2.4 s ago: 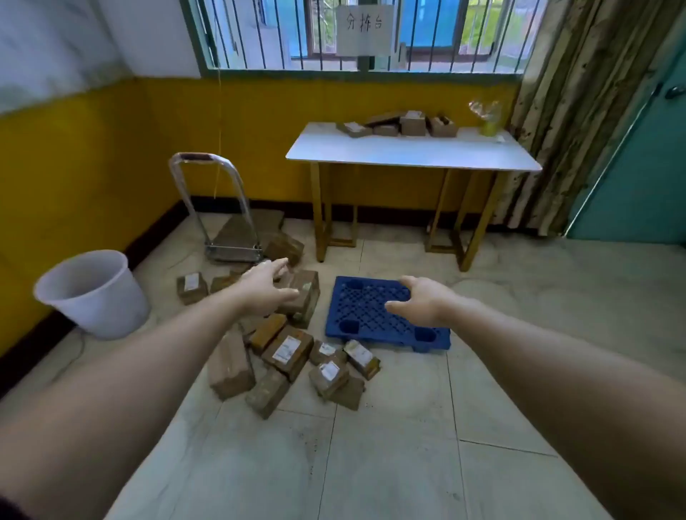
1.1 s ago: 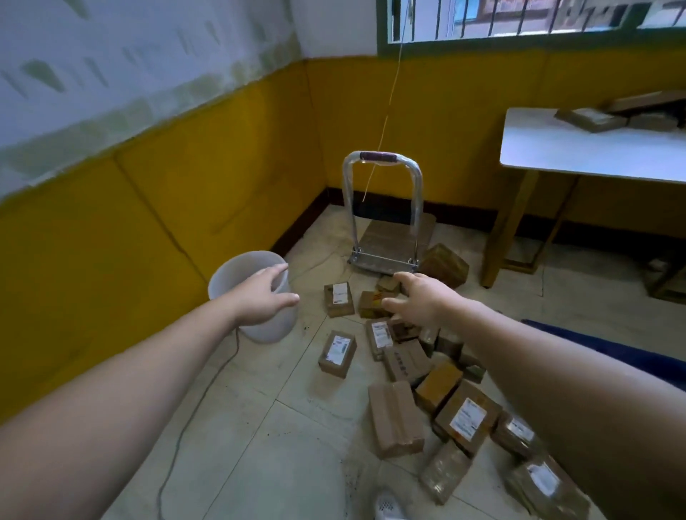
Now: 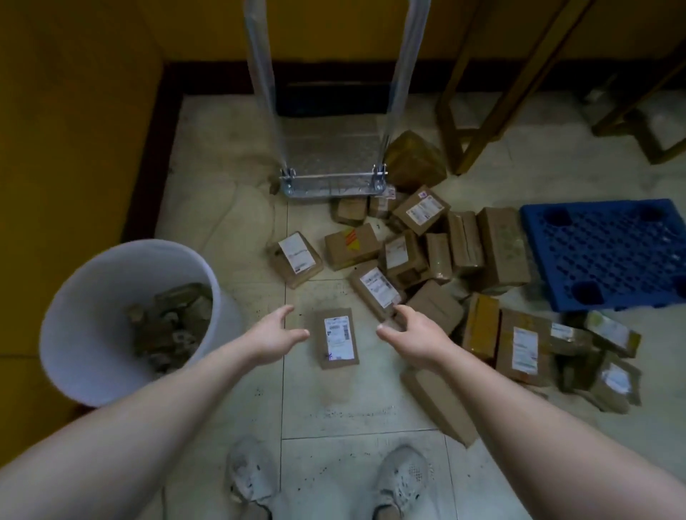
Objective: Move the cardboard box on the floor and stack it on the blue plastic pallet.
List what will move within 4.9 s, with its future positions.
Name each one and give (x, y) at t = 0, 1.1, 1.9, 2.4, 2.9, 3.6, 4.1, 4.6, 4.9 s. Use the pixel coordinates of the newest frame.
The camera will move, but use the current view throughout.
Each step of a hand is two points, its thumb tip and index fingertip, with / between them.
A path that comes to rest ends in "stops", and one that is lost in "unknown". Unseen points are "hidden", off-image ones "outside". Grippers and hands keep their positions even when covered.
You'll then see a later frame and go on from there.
small cardboard box with white label and blue mark: (337, 338) (345, 322) hidden hidden hidden hidden outside outside outside
left hand: (308, 329)/(292, 302) (333, 339)/(319, 320) unknown
right hand: (373, 325)/(394, 303) (358, 328)/(360, 326) unknown

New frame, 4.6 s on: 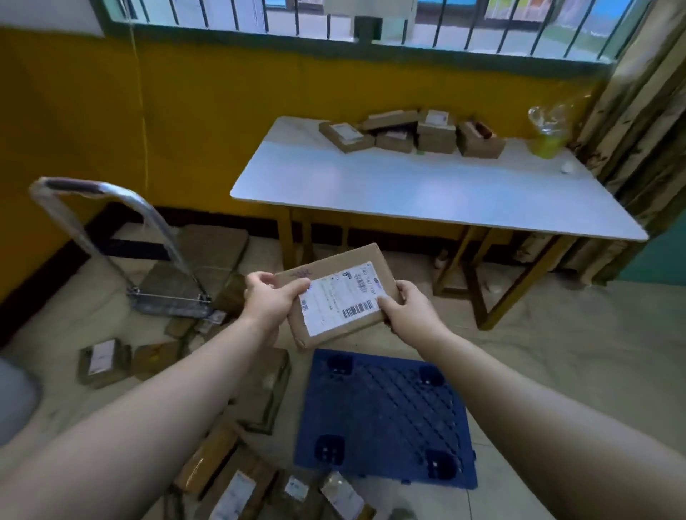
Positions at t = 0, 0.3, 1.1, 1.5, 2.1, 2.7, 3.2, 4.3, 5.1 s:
small cardboard box with white label and blue mark: (339, 295) (362, 318) (337, 368) (337, 362) stops
large plain cardboard box with brown tape: outside outside outside outside outside outside outside outside (2, 484)
left hand: (307, 278)/(274, 274) (344, 313)/(327, 298) (320, 378)/(314, 365) (319, 371)/(305, 357) (249, 394)/(241, 370) outside outside outside outside
right hand: (380, 292)/(385, 281) (403, 318)/(403, 312) (354, 378)/(356, 365) (352, 371)/(356, 362) (311, 387)/(321, 385) (187, 424)/(219, 388) outside/(20, 467) outside/(171, 505) outside/(58, 483)

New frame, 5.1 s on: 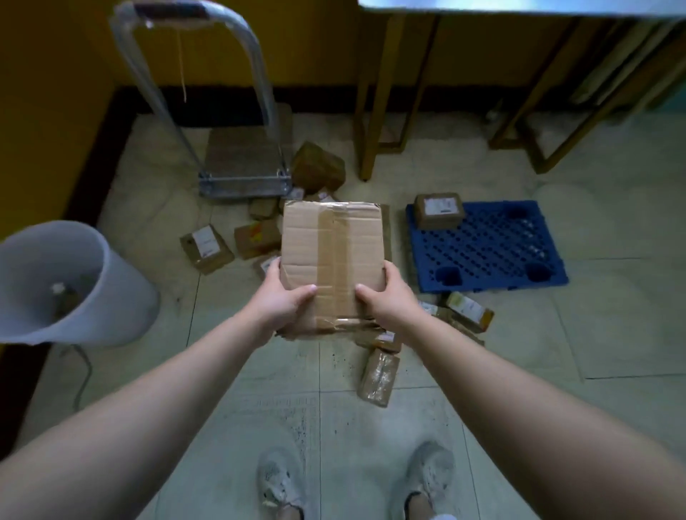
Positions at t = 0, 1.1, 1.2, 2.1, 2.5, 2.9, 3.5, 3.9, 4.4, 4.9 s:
large plain cardboard box with brown tape: (332, 265) outside outside (464, 242) (452, 246) (452, 241) (454, 244) (451, 253) stops
left hand: (316, 284)/(288, 254) outside/(668, 106) outside/(629, 107) (457, 255)/(435, 241) (442, 264)/(425, 245) (444, 261)/(426, 241) (447, 260)/(424, 244) (459, 241)/(435, 222) (495, 213)/(455, 179) (358, 201)/(321, 164)
right hand: (356, 283)/(380, 257) outside outside (486, 252)/(487, 232) (470, 261)/(476, 241) (472, 255)/(476, 235) (473, 255)/(478, 236) (510, 226)/(512, 216) (566, 185)/(557, 164) (455, 170)/(455, 147)

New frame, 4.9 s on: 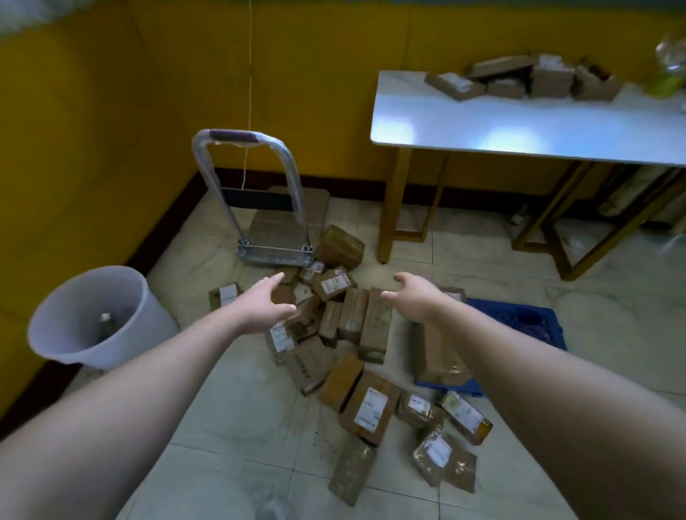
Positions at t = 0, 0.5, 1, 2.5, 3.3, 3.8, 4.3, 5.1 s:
labelled cardboard box with crossed orange tape: (370, 407) (370, 407) (370, 407) (445, 283) outside outside (639, 256) (490, 318)
left hand: (297, 305)/(282, 271) (309, 319)/(303, 295) (361, 372)/(354, 356) (414, 284)/(412, 240) outside outside (673, 259)/(657, 214) (510, 324)/(496, 303)
right hand: (381, 291)/(394, 270) (373, 330)/(390, 318) (390, 386)/(403, 385) (457, 310)/(505, 286) outside outside outside (520, 326)/(518, 309)

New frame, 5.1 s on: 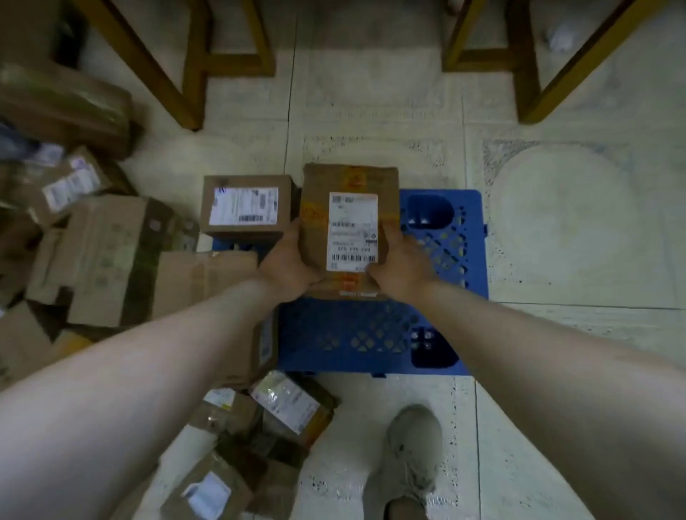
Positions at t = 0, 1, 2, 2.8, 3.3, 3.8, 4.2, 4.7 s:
labelled cardboard box with crossed orange tape: (349, 229) (324, 228) stops
small taped cardboard box with torn label: (208, 493) (208, 493) (208, 493) (208, 493) (214, 495) (145, 513) outside (283, 411)
left hand: (336, 269)/(316, 214) (301, 272)/(292, 220) (26, 391)/(8, 315) outside/(98, 457) (185, 509)/(195, 467) outside/(80, 495) outside (222, 466)/(225, 373)
right hand: (370, 263)/(375, 219) (340, 255)/(347, 214) (165, 385)/(223, 316) outside/(199, 479) outside/(246, 486) outside/(191, 510) outside (296, 462)/(346, 395)

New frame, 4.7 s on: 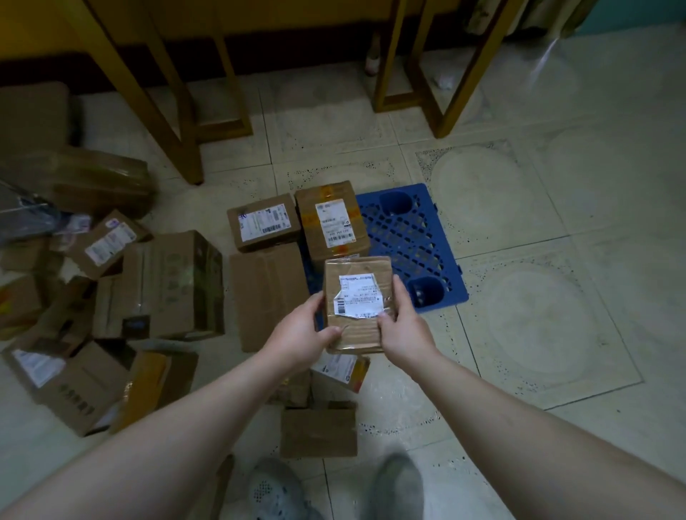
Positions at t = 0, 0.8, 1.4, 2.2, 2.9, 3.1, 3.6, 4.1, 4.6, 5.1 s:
small taped cardboard box with torn label: (359, 302) (335, 298) (332, 299) (332, 300) (332, 300) (332, 300) (332, 300) (332, 300) (332, 300) hidden
long cardboard box with green lettering: (191, 284) (191, 284) (191, 284) (191, 284) (191, 284) (191, 284) (182, 278) (148, 285) outside hidden
left hand: (341, 324)/(323, 284) (323, 311)/(303, 280) (292, 324)/(268, 300) (141, 458)/(106, 429) outside (34, 381)/(26, 353) (159, 319)/(156, 313) (128, 331)/(117, 320) outside unknown
right hand: (380, 311)/(396, 270) (348, 298)/(352, 278) (341, 311)/(346, 297) (248, 400)/(262, 371) (94, 409)/(134, 376) (124, 363)/(160, 338) (179, 318)/(207, 304) (141, 330)/(158, 314) outside unknown

